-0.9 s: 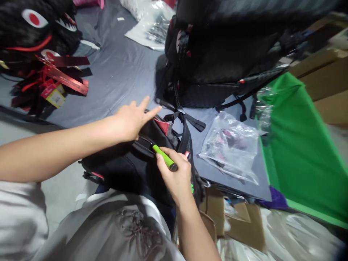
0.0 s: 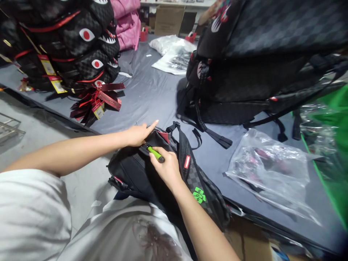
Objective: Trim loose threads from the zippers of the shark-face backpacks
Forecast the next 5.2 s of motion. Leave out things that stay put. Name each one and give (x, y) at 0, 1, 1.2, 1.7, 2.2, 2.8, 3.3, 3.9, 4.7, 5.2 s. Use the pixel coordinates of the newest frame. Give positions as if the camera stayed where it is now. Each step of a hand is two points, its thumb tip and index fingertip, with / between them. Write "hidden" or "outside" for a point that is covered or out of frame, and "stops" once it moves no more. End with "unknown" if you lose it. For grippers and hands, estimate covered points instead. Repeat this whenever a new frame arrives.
black checkered shark-face backpack with green logo: (163, 178) (161, 171) (160, 172) (159, 171) (158, 171) (156, 169) stops
green thread-trimming tool: (156, 154) (155, 152) (156, 151) (152, 149) (152, 149) (151, 148) (151, 149) (151, 150) (262, 188) (265, 197)
right hand: (152, 154)/(151, 150) (150, 149)/(149, 146) (151, 149)/(150, 146) (149, 148)/(148, 145) (148, 149)/(147, 145) (148, 149)/(147, 144) (148, 149)/(148, 145) (149, 149)/(148, 145) (259, 190)/(259, 189) (266, 201)/(259, 193)

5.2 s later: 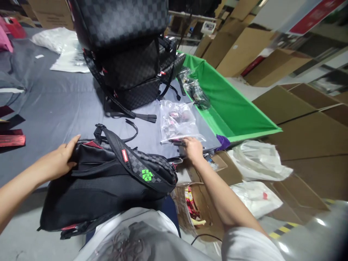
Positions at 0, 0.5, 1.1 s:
black checkered shark-face backpack with green logo: (106, 183) (94, 191) (91, 189)
green thread-trimming tool: (183, 144) (140, 168) (105, 156)
small pink and black packet: (178, 142) (117, 163) (86, 156)
left hand: (76, 157)/(79, 135) (106, 175)/(110, 163) (66, 181)/(48, 168)
right hand: (185, 146)/(181, 143) (123, 167)/(119, 167) (94, 156)/(93, 157)

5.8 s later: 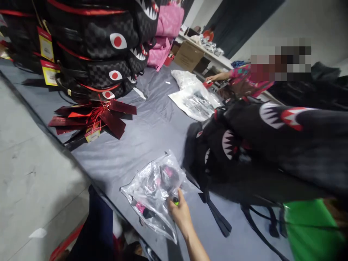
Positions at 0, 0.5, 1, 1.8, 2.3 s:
green thread-trimming tool: (176, 202) (169, 181) (165, 182) (142, 162) hidden
clear plastic bag of pink and black packets: (155, 190) (155, 166) (153, 164) (135, 148) (134, 143)
bunch of red and yellow hang tags: (95, 120) (95, 120) (95, 120) (93, 111) (162, 197)
right hand: (170, 197)/(175, 186) (163, 172)/(172, 173) (161, 178)/(168, 173) (140, 163)/(148, 155) (130, 186)/(136, 183)

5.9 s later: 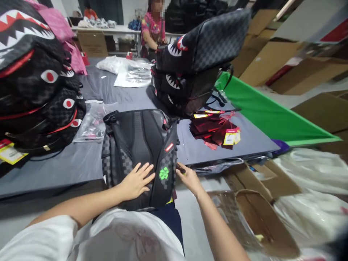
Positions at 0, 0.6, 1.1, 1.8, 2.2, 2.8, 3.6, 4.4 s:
black checkered shark-face backpack with green logo: (140, 156) (146, 149) (142, 144) (141, 144) (135, 145) (134, 147) (139, 144) (136, 137)
green thread-trimming tool: hidden (172, 165) (178, 158) (163, 148) (157, 148) (150, 129) (174, 152) (179, 147)
left hand: (152, 191)/(157, 176) (169, 139)/(160, 135) (161, 149)/(158, 141) (160, 145)/(157, 141) (156, 143)/(158, 139) (145, 130)/(146, 120) (161, 134)/(152, 129) (161, 149)/(158, 146)
right hand: (177, 166)/(177, 161) (165, 169)/(163, 160) (170, 158)/(177, 153) (165, 145)/(162, 143) (160, 142)/(160, 144) (155, 127)/(154, 129) (166, 146)/(169, 142) (167, 139)/(167, 147)

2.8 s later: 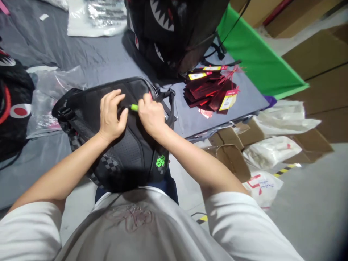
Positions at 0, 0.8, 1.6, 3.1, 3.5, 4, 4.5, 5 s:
black checkered shark-face backpack with green logo: (117, 136) (121, 134) (114, 130) (102, 142) (109, 190) (119, 168) (114, 164) (112, 163)
green thread-trimming tool: (134, 107) (168, 135) (175, 127) (193, 173) (138, 183) (137, 162) (138, 146) (132, 139)
left hand: (127, 111)/(124, 96) (150, 113)/(137, 106) (152, 132)/(148, 128) (154, 160)/(137, 150) (99, 174)/(107, 162) (119, 138)/(118, 102) (116, 132)/(116, 104) (114, 131)/(116, 104)
right hand: (140, 103)/(140, 106) (159, 130)/(162, 121) (158, 119)/(159, 128) (171, 158)/(183, 141) (116, 170)/(104, 166) (123, 163)/(117, 147) (125, 148)/(125, 141) (122, 144)/(121, 139)

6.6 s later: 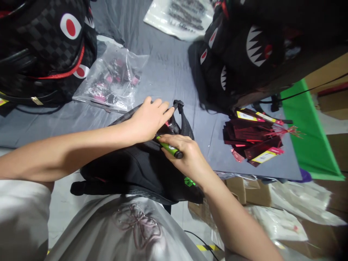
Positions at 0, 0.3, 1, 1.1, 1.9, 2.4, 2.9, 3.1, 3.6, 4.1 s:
black checkered shark-face backpack with green logo: (141, 159) (142, 159) (141, 159) (139, 159) (145, 163) (152, 169) (152, 171) (144, 172) (140, 167) (136, 168)
green thread-trimming tool: (170, 147) (171, 149) (175, 149) (169, 147) (175, 151) (156, 146) (142, 159) (126, 154) (119, 144) (116, 143)
left hand: (159, 129)/(173, 108) (159, 128)/(173, 108) (158, 128)/(173, 108) (158, 128)/(173, 108) (148, 134)/(171, 106) (134, 128)/(162, 99) (108, 134)/(139, 105) (99, 134)/(97, 96) (102, 131)/(104, 104) (102, 129)/(105, 105)
right hand: (165, 148)/(158, 143) (164, 148)/(158, 142) (164, 148)/(160, 142) (163, 147)/(161, 141) (166, 148)/(164, 143) (150, 145)/(148, 138) (135, 158)/(130, 150) (121, 155)/(115, 148) (113, 147)/(109, 141) (111, 145)/(106, 139)

